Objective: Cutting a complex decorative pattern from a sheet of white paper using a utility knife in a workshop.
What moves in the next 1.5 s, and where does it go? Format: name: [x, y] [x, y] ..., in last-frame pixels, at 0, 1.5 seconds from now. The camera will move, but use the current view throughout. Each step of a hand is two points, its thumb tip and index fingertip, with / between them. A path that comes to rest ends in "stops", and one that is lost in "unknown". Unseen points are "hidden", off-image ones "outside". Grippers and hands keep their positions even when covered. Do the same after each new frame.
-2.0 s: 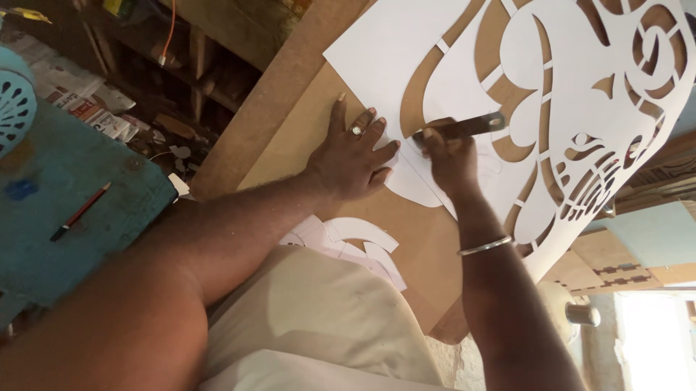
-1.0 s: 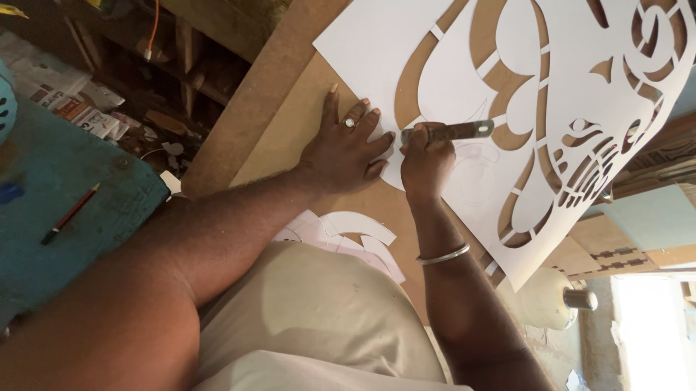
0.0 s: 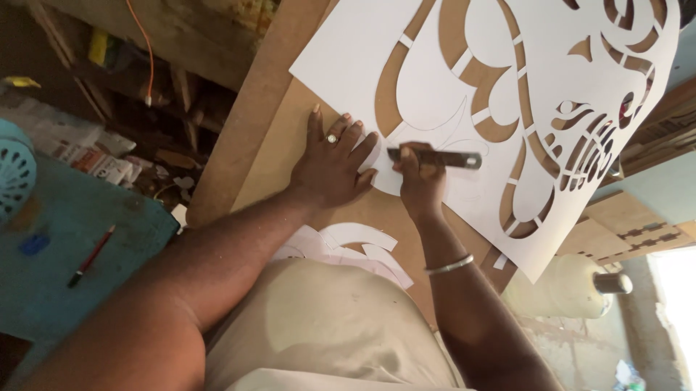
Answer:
large white paper stencil sheet: [541, 67] [568, 52]
flat metal cutting knife: [435, 157] [604, 268]
right hand: [404, 151]/[401, 148] [601, 252]/[581, 246]

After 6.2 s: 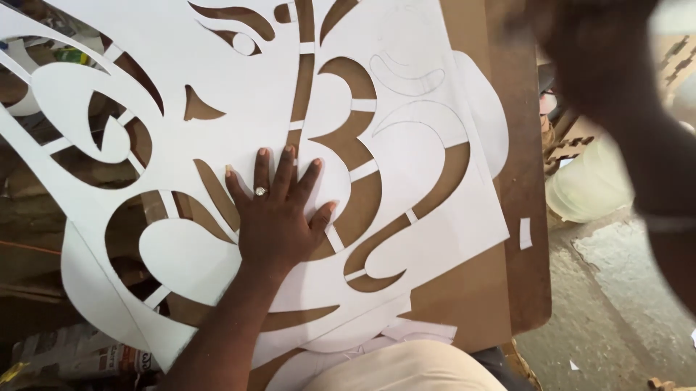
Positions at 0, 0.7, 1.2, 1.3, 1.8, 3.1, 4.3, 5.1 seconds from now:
large white paper stencil sheet: [237, 139] [237, 151] [262, 148] stops
flat metal cutting knife: hidden [566, 224] [499, 141] [496, 127] [491, 118] [487, 135] [475, 122] [480, 131]
left hand: [333, 205]/[316, 162] [361, 192]/[344, 145] [412, 156]/[403, 103] [409, 157]/[401, 104] [404, 155]/[395, 105] [401, 159]/[393, 107] stops
right hand: [535, 54]/[525, 59] [527, 216]/[516, 212] [460, 142]/[454, 142] [457, 127]/[450, 128] [454, 117]/[445, 121] [448, 135]/[441, 138] [437, 131]/[433, 138] [437, 137]/[434, 134]

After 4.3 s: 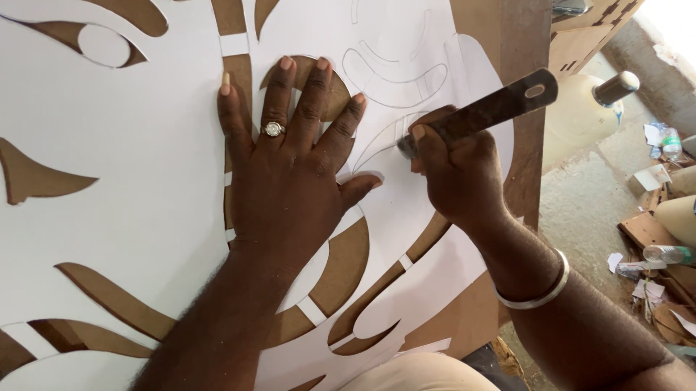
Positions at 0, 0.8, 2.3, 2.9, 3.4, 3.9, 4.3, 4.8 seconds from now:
flat metal cutting knife: [477, 116] [489, 134] [472, 125] [480, 115] [488, 116] [496, 116] [504, 124] [503, 127]
right hand: [424, 129]/[416, 138] [425, 142]/[421, 137] [414, 140]/[419, 140] [430, 137]/[428, 138] [441, 138]/[437, 137] [445, 142]/[441, 142] [453, 147]/[449, 148] [457, 153]/[454, 149]

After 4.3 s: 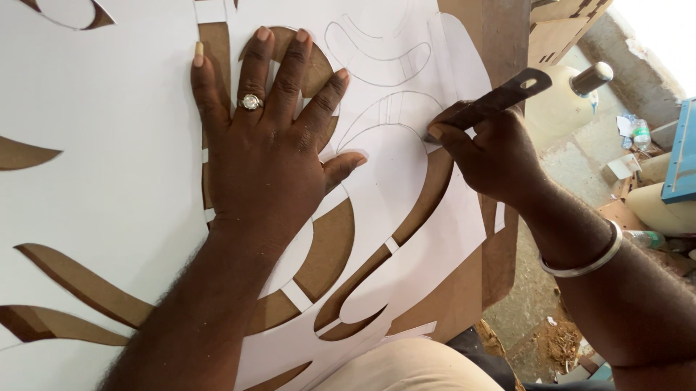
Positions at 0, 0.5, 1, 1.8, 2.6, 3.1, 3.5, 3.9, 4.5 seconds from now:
flat metal cutting knife: [488, 105] [487, 110] [482, 64] [466, 56] [459, 49] [477, 39] [478, 42] [477, 47] [477, 52]
right hand: [439, 130]/[435, 131] [443, 136]/[440, 133] [417, 95]/[417, 90] [402, 91]/[405, 85] [403, 88]/[406, 84] [420, 84]/[419, 75] [425, 81]/[425, 79] [428, 84]/[429, 80] [432, 86]/[433, 88]

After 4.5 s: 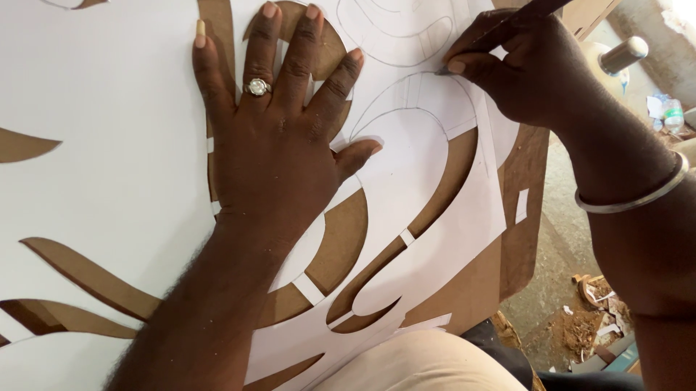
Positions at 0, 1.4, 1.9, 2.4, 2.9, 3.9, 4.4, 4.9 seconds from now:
flat metal cutting knife: [511, 25] [512, 31] [507, 31] [504, 29] [507, 27] [517, 26] [513, 27] [490, 17]
right hand: [458, 64]/[459, 66] [459, 63]/[467, 61] [457, 66]/[461, 64] [465, 54]/[466, 48] [457, 59]/[463, 58] [461, 61]/[466, 61] [450, 62]/[456, 63] [434, 58]/[436, 53]

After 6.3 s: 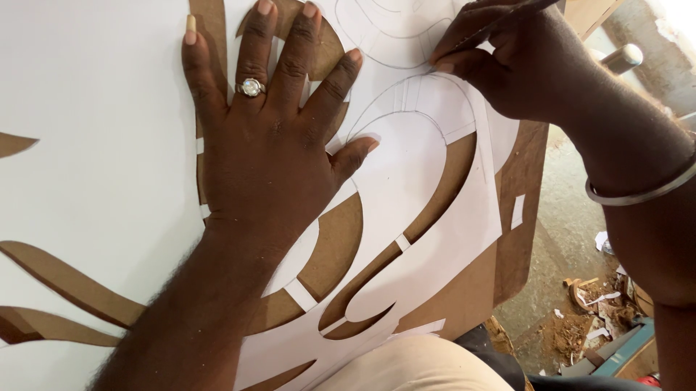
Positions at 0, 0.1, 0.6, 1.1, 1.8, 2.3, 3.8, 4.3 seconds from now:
flat metal cutting knife: [501, 22] [502, 22] [508, 23] [519, 24] [531, 31] [531, 39] [550, 51] [553, 57]
right hand: [441, 62]/[443, 59] [444, 62]/[444, 58] [456, 61]/[453, 60] [469, 66]/[464, 65] [475, 73]/[475, 71] [478, 80]/[474, 78] [480, 93]/[482, 92] [482, 96]/[482, 99]

